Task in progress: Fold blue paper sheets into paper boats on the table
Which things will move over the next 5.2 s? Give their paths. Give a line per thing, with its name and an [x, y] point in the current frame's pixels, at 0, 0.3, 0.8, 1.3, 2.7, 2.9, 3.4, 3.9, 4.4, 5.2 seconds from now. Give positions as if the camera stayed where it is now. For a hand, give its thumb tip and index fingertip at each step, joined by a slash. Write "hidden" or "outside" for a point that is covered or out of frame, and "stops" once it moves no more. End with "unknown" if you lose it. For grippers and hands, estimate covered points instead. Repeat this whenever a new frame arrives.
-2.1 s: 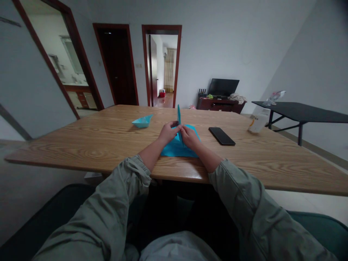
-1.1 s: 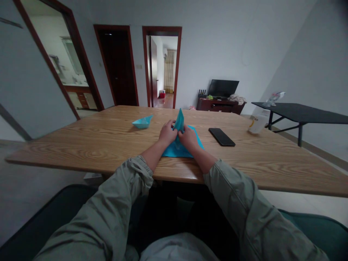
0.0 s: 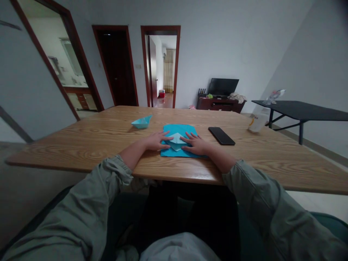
light blue folded paper: [176, 142] [176, 142] [176, 139] [177, 140] [177, 141] [177, 141] [177, 141] [177, 141] [175, 141] [179, 134]
left hand: [170, 149]/[173, 140] [174, 154]/[178, 145] [174, 149]/[180, 142] [175, 147]/[176, 140] [173, 140]/[175, 137] [172, 144]/[174, 142] [173, 140]/[174, 137] [169, 138]/[172, 132] [174, 141]/[172, 139] [177, 132]/[176, 128]
right hand: [182, 149]/[180, 138] [180, 151]/[179, 139] [183, 148]/[179, 137] [182, 149]/[176, 144] [184, 140]/[182, 139] [183, 144]/[182, 142] [183, 140]/[182, 139] [183, 138]/[182, 136] [179, 141]/[178, 138] [184, 131]/[190, 122]

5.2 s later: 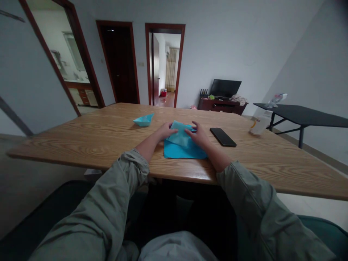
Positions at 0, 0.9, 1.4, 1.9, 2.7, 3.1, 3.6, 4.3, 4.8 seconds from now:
light blue folded paper: [180, 134] [182, 124] [182, 123] [182, 123] [179, 129] [179, 131] [176, 127] [184, 125] [183, 125]
left hand: [178, 132]/[178, 128] [177, 128]/[177, 126] [172, 129]/[177, 127] [174, 125]/[176, 118] [173, 125]/[173, 122] [173, 128]/[174, 126] [177, 125]/[174, 119] [187, 130]/[185, 120] [184, 131]/[185, 121]
right hand: [185, 131]/[191, 122] [190, 124]/[192, 119] [187, 127]/[187, 129] [188, 128]/[189, 130] [189, 128]/[186, 125] [190, 131]/[186, 131] [176, 138]/[178, 123] [182, 134]/[177, 125] [181, 136]/[177, 123]

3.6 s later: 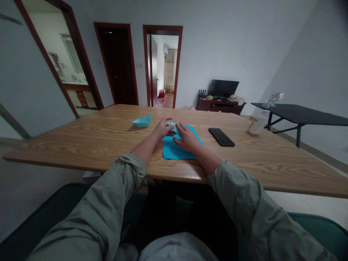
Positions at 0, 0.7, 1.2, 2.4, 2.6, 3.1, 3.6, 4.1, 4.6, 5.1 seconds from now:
light blue folded paper: [174, 128] [182, 126] [181, 126] [186, 125] [185, 124] [182, 123] [180, 127] [179, 132] stops
left hand: [176, 126]/[172, 120] [185, 131]/[184, 121] [183, 132]/[183, 122] [187, 133]/[186, 122] [187, 133]/[185, 122] [184, 132]/[181, 120] [180, 132]/[181, 123] [176, 130]/[179, 124] [179, 130]/[177, 124] [181, 137]/[180, 130]
right hand: [175, 138]/[176, 124] [180, 134]/[176, 126] [180, 137]/[175, 124] [183, 126]/[179, 127] [184, 125]/[180, 127] [182, 128]/[178, 122] [180, 131]/[177, 124] [186, 133]/[181, 124] [187, 132]/[180, 126] [182, 132]/[183, 121]

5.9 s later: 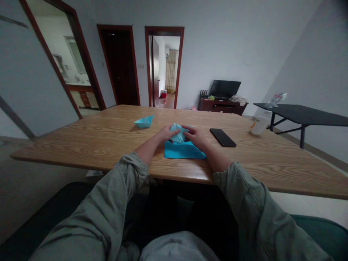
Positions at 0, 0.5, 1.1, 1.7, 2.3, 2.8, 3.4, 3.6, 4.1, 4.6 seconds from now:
light blue folded paper: [178, 133] [177, 135] [181, 127] [182, 128] [182, 126] [182, 128] [180, 131] stops
left hand: [182, 130]/[180, 130] [183, 133]/[181, 132] [176, 132]/[179, 124] [179, 130]/[179, 126] [176, 126]/[175, 124] [176, 127]/[173, 128] [180, 129]/[179, 128] [180, 130]/[180, 130] [181, 130]/[181, 132] [179, 125]/[177, 128]
right hand: [182, 133]/[180, 126] [181, 134]/[179, 128] [189, 129]/[187, 124] [186, 131]/[185, 127] [186, 129]/[185, 124] [187, 127]/[186, 128] [184, 129]/[183, 126] [183, 131]/[182, 127] [183, 130]/[182, 127] [183, 134]/[184, 131]

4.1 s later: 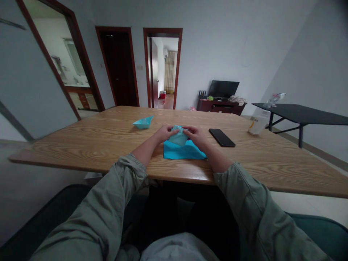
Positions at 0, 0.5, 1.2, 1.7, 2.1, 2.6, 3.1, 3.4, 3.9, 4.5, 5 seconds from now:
light blue folded paper: [178, 135] [178, 134] [179, 129] [178, 134] [179, 139] [179, 142] [179, 140] stops
left hand: [180, 131]/[180, 133] [178, 126]/[176, 129] [179, 130]/[174, 120] [179, 135]/[179, 132] [179, 137]/[178, 135] [177, 139]/[175, 138] [169, 139]/[169, 137] [171, 143]/[172, 140] [173, 139]/[171, 140] stops
right hand: [182, 130]/[181, 128] [183, 135]/[183, 132] [180, 134]/[185, 122] [180, 137]/[181, 132] [181, 135]/[180, 135] [184, 137]/[184, 135] [192, 139]/[189, 136] [186, 144]/[186, 140] [183, 140]/[185, 141] [183, 137]/[188, 141] [183, 136]/[186, 138]

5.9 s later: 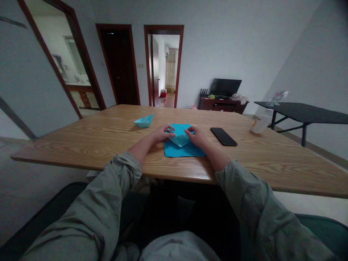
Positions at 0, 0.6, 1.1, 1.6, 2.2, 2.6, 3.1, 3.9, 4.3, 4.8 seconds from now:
light blue folded paper: [180, 138] [174, 129] [179, 125] [183, 125] [185, 125] [185, 126] [185, 125] [180, 122] stops
left hand: [177, 135]/[175, 131] [173, 124]/[170, 124] [179, 129]/[173, 119] [181, 131]/[178, 119] [182, 135]/[182, 121] [180, 136]/[182, 121] [184, 133]/[180, 115] [179, 128]/[178, 125] stops
right hand: [186, 130]/[187, 132] [179, 136]/[179, 130] [183, 130]/[182, 130] [181, 132]/[188, 118] [184, 132]/[188, 118] [184, 133]/[189, 116] [186, 129]/[188, 117] [182, 128]/[183, 120] [183, 124]/[187, 123] [183, 125]/[186, 127]

